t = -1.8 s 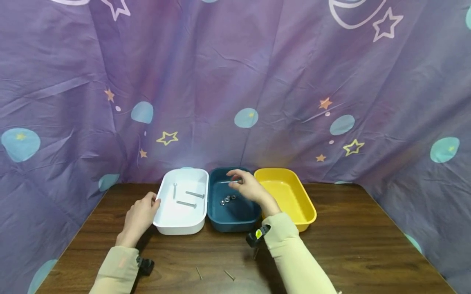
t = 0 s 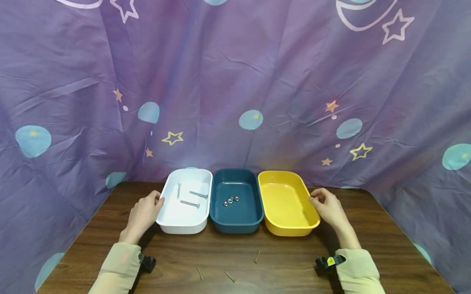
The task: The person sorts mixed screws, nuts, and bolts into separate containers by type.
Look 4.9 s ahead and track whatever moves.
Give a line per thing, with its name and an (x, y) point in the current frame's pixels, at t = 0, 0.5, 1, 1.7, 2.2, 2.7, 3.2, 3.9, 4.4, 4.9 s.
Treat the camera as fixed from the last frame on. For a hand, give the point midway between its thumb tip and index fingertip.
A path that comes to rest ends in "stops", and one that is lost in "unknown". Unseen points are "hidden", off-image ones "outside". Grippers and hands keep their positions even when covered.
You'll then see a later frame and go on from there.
small brass screw: (199, 273) (199, 273) (199, 273) (199, 273) (199, 273) (199, 273) (201, 272) (201, 271) (218, 262) (242, 239)
left hand: (171, 195) (171, 196) (169, 192) (190, 196) (210, 237) (207, 265) (208, 270) (207, 268) (221, 260) (245, 237)

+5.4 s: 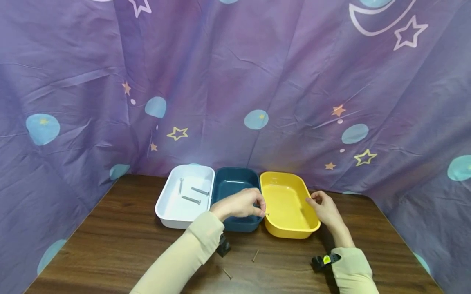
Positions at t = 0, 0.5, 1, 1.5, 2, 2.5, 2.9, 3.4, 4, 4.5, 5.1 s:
small brass screw: (266, 214) (283, 197) (286, 191) (286, 191) (277, 204) stops
left hand: (269, 213) (286, 196) (289, 190) (287, 190) (290, 190) (295, 196) (294, 205) (278, 219) (252, 247) (243, 261) (237, 272)

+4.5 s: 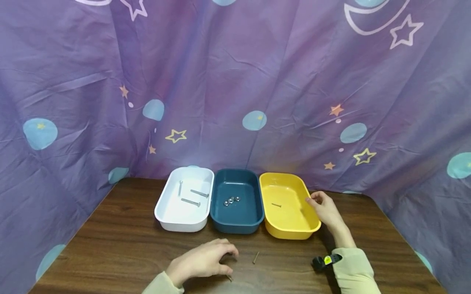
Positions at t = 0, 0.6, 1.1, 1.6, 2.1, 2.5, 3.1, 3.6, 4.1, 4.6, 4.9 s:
small brass screw: (229, 277) (228, 276) (228, 279) (230, 274) (235, 264) (247, 254) (267, 229) (275, 211) (283, 195) stops
left hand: (243, 263) (237, 274) (234, 276) (235, 269) (240, 260) (251, 250) (271, 226) (278, 208) (286, 193) stops

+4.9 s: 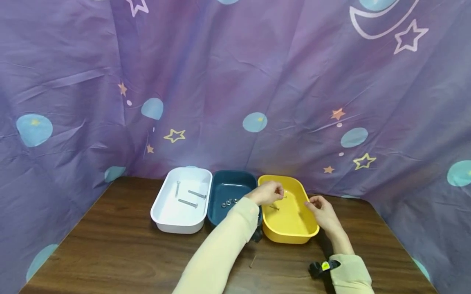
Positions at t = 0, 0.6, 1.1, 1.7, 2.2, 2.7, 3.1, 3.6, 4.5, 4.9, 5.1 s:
small brass screw: (284, 197) (284, 198) (268, 220) stops
left hand: (287, 195) (287, 196) (292, 200) (300, 213) (296, 232) (290, 248) (285, 250) (271, 255) (259, 257) stops

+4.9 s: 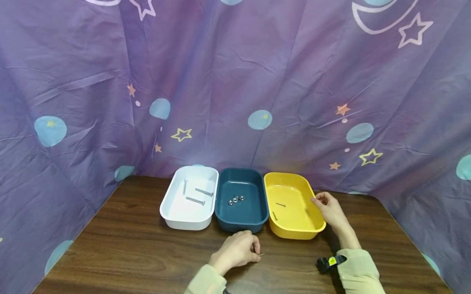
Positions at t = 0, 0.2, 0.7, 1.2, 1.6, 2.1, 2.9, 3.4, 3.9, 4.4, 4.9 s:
small brass screw: (261, 255) (261, 257) (261, 258) (261, 258) (265, 258) (275, 254) (290, 238) (299, 220) (296, 207) (295, 204) (289, 214)
left hand: (264, 254) (264, 255) (264, 255) (264, 255) (267, 256) (277, 252) (291, 234) (301, 218) (298, 205) (296, 202) (298, 199)

